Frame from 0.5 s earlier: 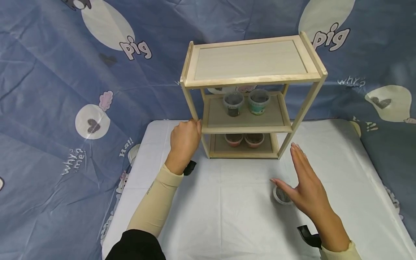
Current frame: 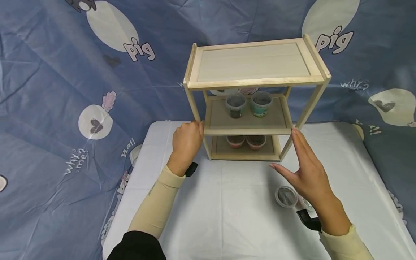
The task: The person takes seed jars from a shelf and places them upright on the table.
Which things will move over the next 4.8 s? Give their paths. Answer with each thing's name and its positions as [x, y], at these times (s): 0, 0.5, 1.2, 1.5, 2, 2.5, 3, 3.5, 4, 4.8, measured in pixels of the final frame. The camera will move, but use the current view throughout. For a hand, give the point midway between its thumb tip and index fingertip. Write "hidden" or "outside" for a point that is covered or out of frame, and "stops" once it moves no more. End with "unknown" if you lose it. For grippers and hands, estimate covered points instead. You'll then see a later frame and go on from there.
right hand: [279, 149] [283, 132] [279, 124] [275, 120] [269, 113] [266, 103] [263, 100] [259, 98] stops

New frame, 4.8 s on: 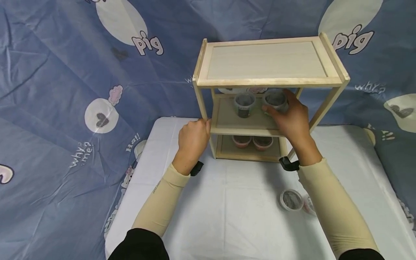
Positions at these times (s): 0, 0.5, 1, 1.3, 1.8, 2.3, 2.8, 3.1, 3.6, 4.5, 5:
clear seed jar with green label: [275, 100] [277, 104] [275, 131] [272, 155] [274, 169] [273, 179] [272, 187] [272, 190] [270, 193] [267, 195] [269, 197]
right hand: [270, 97] [271, 102] [268, 131] [266, 154] [267, 168] [266, 177] [265, 184] [265, 188] [265, 191] [262, 193] [265, 195]

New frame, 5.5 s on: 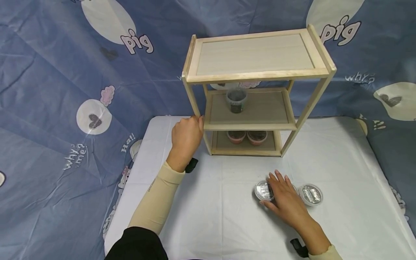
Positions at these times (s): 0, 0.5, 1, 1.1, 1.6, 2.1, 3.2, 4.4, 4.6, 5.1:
right hand: [260, 190] [261, 182] [255, 155] [256, 151] [256, 132] [256, 122] [243, 103] [235, 96] stops

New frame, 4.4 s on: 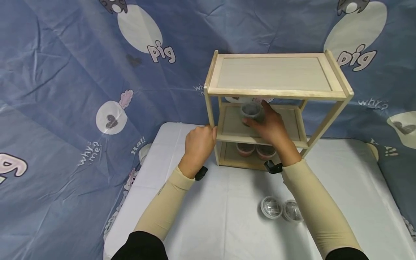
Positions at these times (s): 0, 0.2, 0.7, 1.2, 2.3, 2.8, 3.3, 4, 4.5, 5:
clear seed jar with dark label: [251, 113] [251, 114] [252, 113] [252, 113] [256, 118] [257, 130] [257, 148] [253, 172] [249, 186] [245, 196]
right hand: [250, 108] [250, 109] [248, 109] [248, 110] [250, 118] [250, 131] [251, 149] [248, 172] [245, 185] [241, 194]

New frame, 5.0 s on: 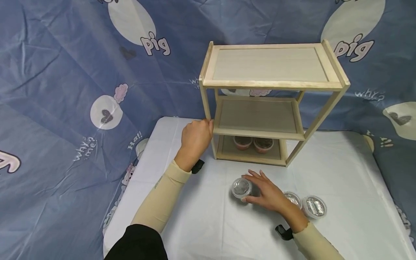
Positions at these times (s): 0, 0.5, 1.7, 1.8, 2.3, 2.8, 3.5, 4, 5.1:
clear seed jar with dark label: [242, 189] [237, 193] [247, 194] stops
right hand: [238, 188] [233, 191] [245, 194] [245, 195] [245, 196] [248, 191] [261, 153] [259, 142] [255, 139]

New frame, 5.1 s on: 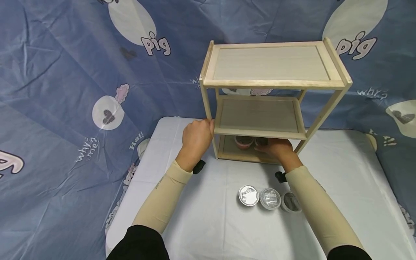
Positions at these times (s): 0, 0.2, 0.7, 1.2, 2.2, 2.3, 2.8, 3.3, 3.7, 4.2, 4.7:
clear seed jar with pink label: [263, 143] [263, 143] [263, 144] [264, 150] [252, 159] [250, 160] [239, 164] [229, 173] [225, 178] [223, 184] [224, 187]
right hand: [256, 139] [257, 139] [258, 139] [257, 147] [247, 161] [245, 161] [232, 165] [223, 175] [219, 179] [218, 187] [218, 190]

